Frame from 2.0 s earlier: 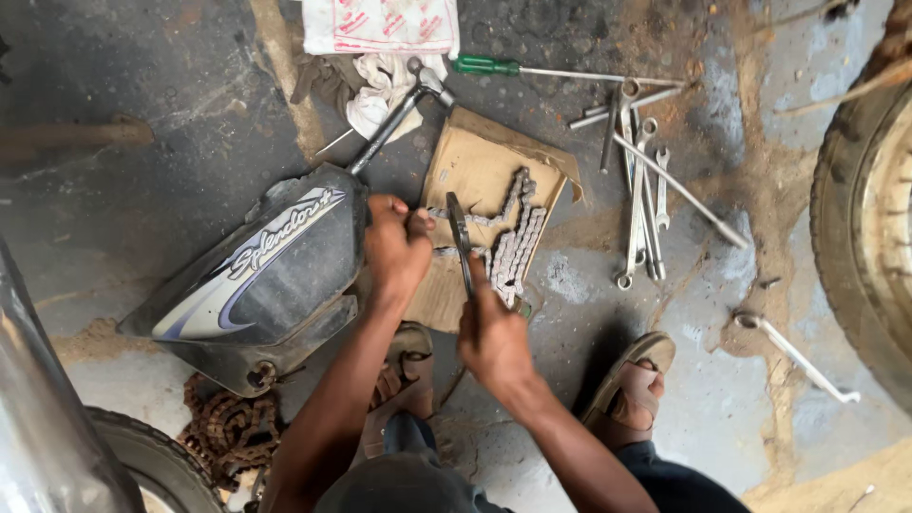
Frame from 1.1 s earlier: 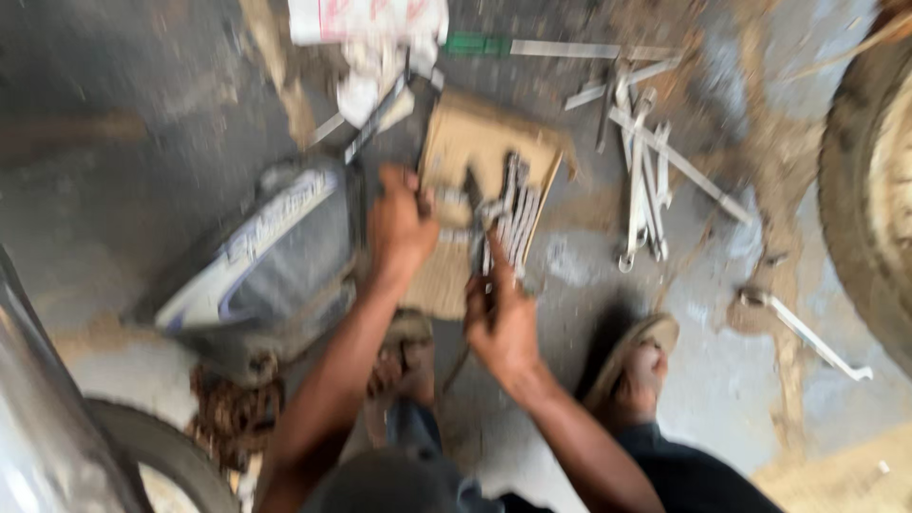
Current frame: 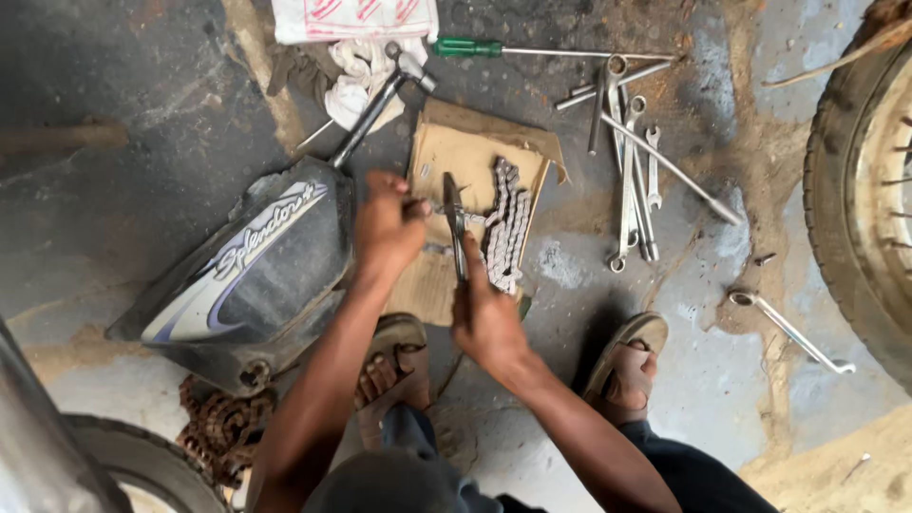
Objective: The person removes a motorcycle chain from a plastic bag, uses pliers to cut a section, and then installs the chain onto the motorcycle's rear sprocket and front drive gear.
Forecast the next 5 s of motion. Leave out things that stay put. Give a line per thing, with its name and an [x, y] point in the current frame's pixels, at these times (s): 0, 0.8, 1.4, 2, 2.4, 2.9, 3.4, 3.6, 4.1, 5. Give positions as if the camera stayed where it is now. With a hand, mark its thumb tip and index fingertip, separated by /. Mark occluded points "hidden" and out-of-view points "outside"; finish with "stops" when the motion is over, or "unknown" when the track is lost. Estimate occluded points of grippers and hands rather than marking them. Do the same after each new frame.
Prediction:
silver motorcycle drive chain: [502, 225] [492, 236] [494, 261] [487, 259] [486, 248] [487, 245] [487, 244] [487, 245] [487, 234] [491, 251]
red-handled pliers: [456, 225] [529, 202] [512, 162] stops
left hand: [418, 208]/[398, 188] [423, 203]/[397, 184] [423, 199]/[397, 177] [420, 197]/[401, 176] [423, 204]/[438, 181] [440, 203]/[450, 179] [439, 206]/[448, 183] [441, 207]/[450, 185] [417, 199]/[429, 189] [427, 209]/[427, 178]
right hand: [470, 300]/[476, 238] [508, 258]/[524, 232] [448, 211]/[450, 194] [453, 213]/[451, 189] [461, 200]/[458, 185] [462, 195]/[457, 180] [464, 200]/[461, 180] [468, 199]/[463, 184] [489, 168]/[494, 177] [434, 210]/[421, 172]

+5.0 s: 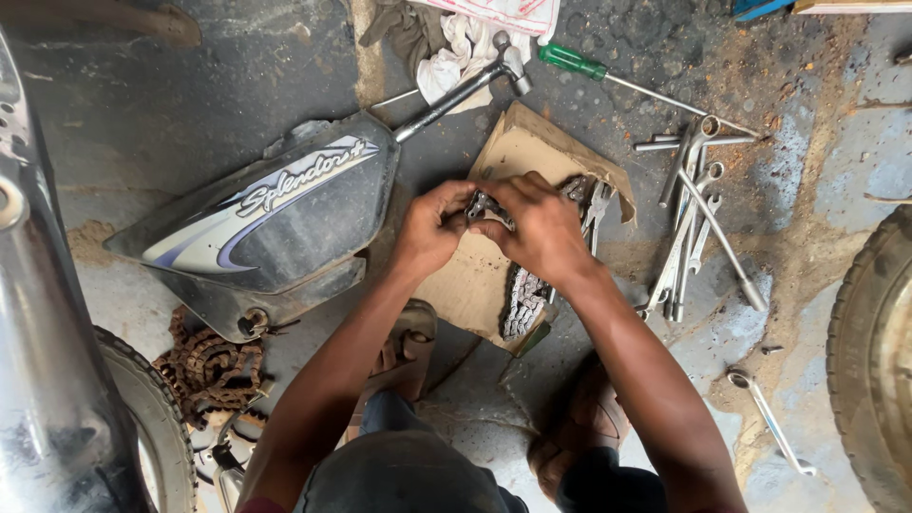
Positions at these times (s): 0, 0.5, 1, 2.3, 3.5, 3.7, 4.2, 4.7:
silver motorcycle drive chain: [522, 282] [525, 239] [530, 341] [468, 302] [761, 303] [854, 335] outside outside
red-handled pliers: [594, 217] [594, 217] [594, 217] [671, 88] outside outside stops
flattened cardboard box: [510, 231] [510, 231] [510, 231] [510, 231] [548, 283] [578, 296] [618, 350] [687, 491]
left hand: [465, 219]/[476, 189] [472, 196]/[483, 186] [457, 189]/[462, 184] [445, 199]/[449, 194] [531, 268]/[525, 281] [571, 276]/[564, 288] [599, 335]/[606, 333] [592, 383]/[598, 385]
right hand: [482, 227]/[482, 187] [556, 228]/[559, 213] [581, 236]/[612, 216] [731, 175]/[723, 184] [610, 338]/[622, 312] [643, 371]/[646, 350] [676, 415]/[677, 390] [721, 481]/[729, 459]

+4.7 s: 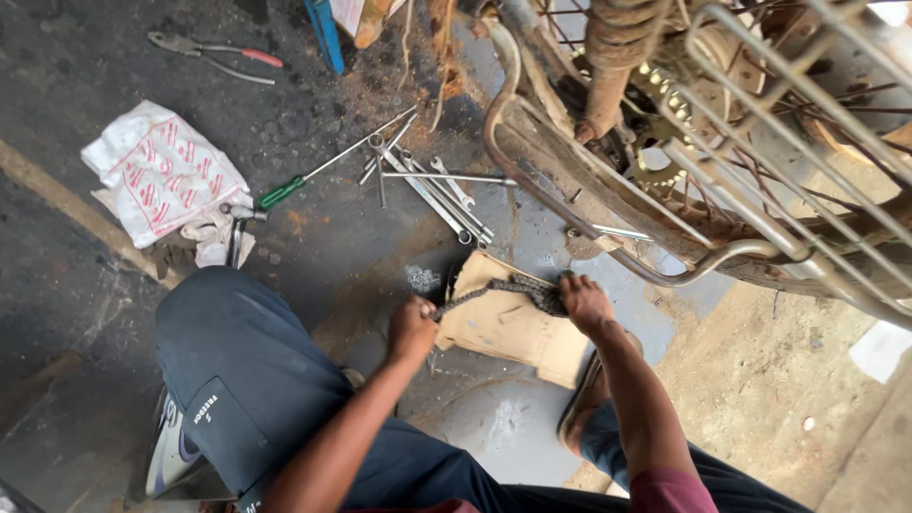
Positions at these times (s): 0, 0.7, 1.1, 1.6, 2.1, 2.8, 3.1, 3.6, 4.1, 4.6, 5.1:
silver motorcycle drive chain: [510, 288] [556, 286] [605, 319] outside [862, 511] [810, 494] stops
flattened cardboard box: [513, 319] [540, 313] [546, 315] [568, 316] [597, 328] [583, 339] stops
long offset ring spanner: [616, 232] [616, 232] [616, 232] [616, 232] [616, 232] [602, 210] [554, 224] [568, 199] [577, 159] [596, 205] [570, 228]
left hand: [424, 311]/[430, 308] [486, 313]/[477, 305] [473, 312]/[469, 308] [478, 293]/[473, 290] [498, 288]/[495, 282] [437, 294]/[428, 284] [552, 211]/[529, 206] [601, 158]/[595, 153] [610, 159]/[604, 124] [614, 154]/[599, 129] [559, 175]/[566, 152]
right hand: [565, 291]/[561, 275] [565, 301]/[583, 284] [520, 351]/[549, 332] [568, 346]/[571, 350] [633, 291]/[638, 280] [628, 245]/[624, 232] [595, 281]/[606, 268] [565, 215]/[569, 199] [563, 203]/[551, 189] [620, 242]/[607, 260] [617, 275]/[598, 309]

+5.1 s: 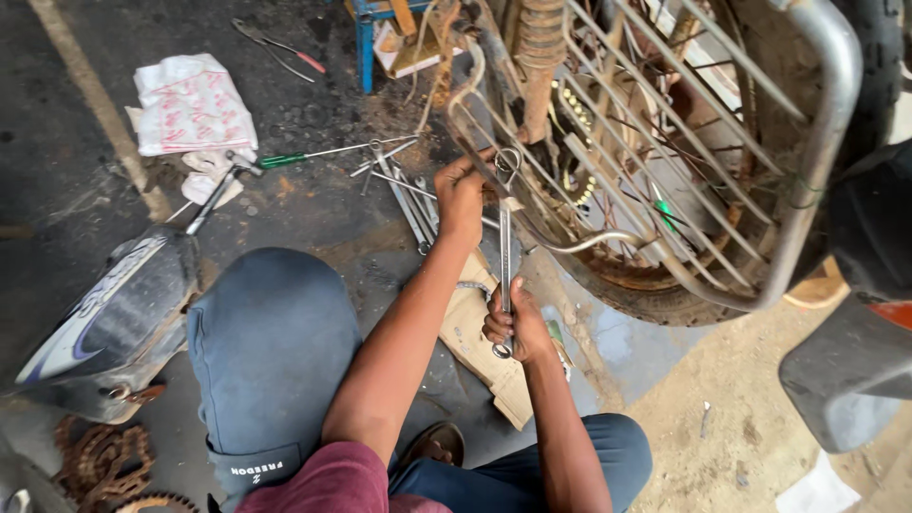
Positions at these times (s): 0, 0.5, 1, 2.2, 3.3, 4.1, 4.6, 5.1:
silver motorcycle drive chain: [476, 289] [476, 289] [476, 289] [476, 289] [476, 289] [476, 289] [498, 316] [503, 318]
long offset ring spanner: [504, 254] [479, 246] [516, 226] [570, 267] [491, 263] [333, 265] stops
left hand: [487, 168]/[496, 151] [468, 156]/[473, 146] [530, 163]/[523, 132] [530, 155]/[530, 150] [479, 174]/[474, 161] [312, 281]/[298, 224] [285, 357]/[299, 315] [421, 293]/[424, 291]
right hand: [523, 278]/[500, 307] [489, 269]/[473, 291] [498, 244]/[488, 248] [588, 311]/[577, 280] [505, 331]/[500, 316] [566, 388]/[580, 376] [514, 348]/[524, 329] [498, 341]/[503, 330]

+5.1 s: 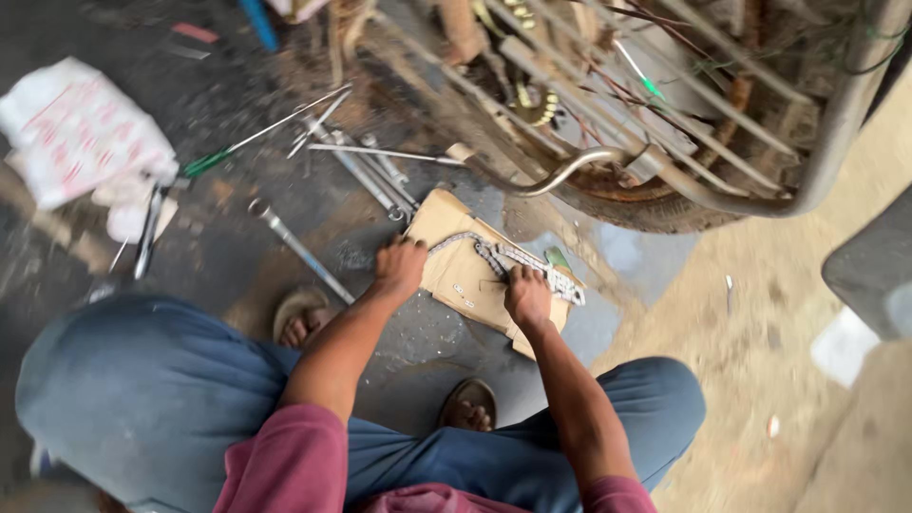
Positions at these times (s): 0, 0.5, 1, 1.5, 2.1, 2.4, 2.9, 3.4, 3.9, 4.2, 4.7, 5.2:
silver motorcycle drive chain: [510, 259] [460, 184] [388, 145] [308, 63] [506, 195] [541, 244] [586, 314] [440, 275] [419, 263] [428, 270] [434, 283] [470, 268]
flattened cardboard box: [482, 271] [482, 271] [482, 271] [482, 271] [482, 271] [482, 271] [482, 271] [482, 271] [420, 294] [426, 296] [446, 300] [492, 398]
left hand: [414, 257]/[417, 253] [402, 217]/[407, 212] [413, 234]/[411, 229] [396, 179]/[395, 180] [391, 183]/[398, 185] [371, 172]/[390, 174] [329, 169]/[368, 166] [344, 249]/[356, 252] [367, 264]/[369, 267] [386, 252]/[386, 256] [420, 222]/[416, 227] [435, 221]/[440, 231]
right hand: [511, 283]/[514, 270] [471, 305]/[470, 291] [488, 299]/[495, 281] [555, 285]/[556, 276] [615, 316]/[617, 303] [690, 348]/[699, 343] [783, 435]/[803, 419] [504, 350]/[505, 318] [489, 290]/[509, 289] [506, 297]/[515, 300] [523, 295]/[532, 296] [444, 251]/[472, 225]

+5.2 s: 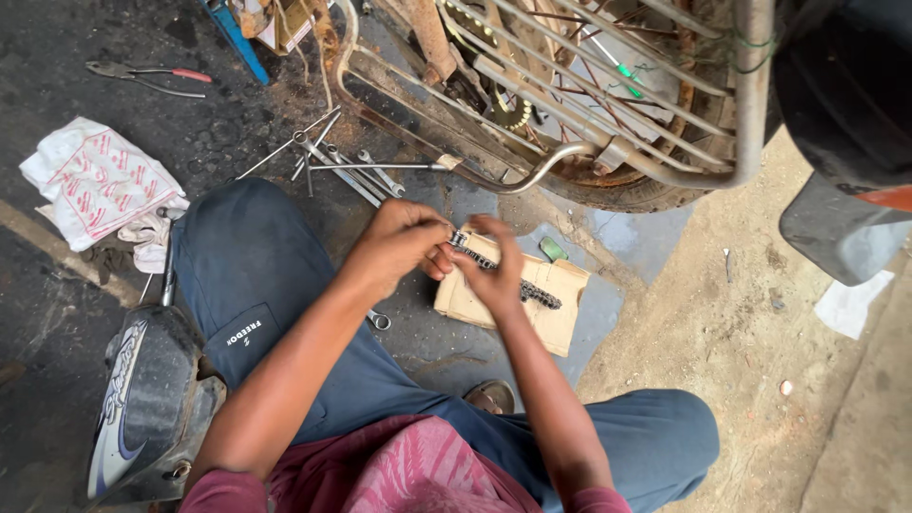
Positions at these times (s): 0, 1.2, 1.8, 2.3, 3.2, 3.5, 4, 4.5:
silver motorcycle drive chain: [487, 268] hidden hidden hidden [604, 291] [513, 315] [636, 343] [518, 327]
left hand: [448, 230]/[453, 239] [597, 294]/[579, 276] [842, 375]/[807, 344] [873, 469]/[833, 426] [529, 207]/[524, 232] [514, 270]/[518, 271] [586, 388]/[608, 365] [472, 329]/[479, 322]
right hand: [457, 255]/[480, 229] [509, 288]/[532, 263] [599, 312]/[633, 291] [618, 288]/[645, 269] [630, 314]/[617, 306] [533, 315]/[532, 330] [695, 345]/[684, 359] [527, 330]/[530, 343]

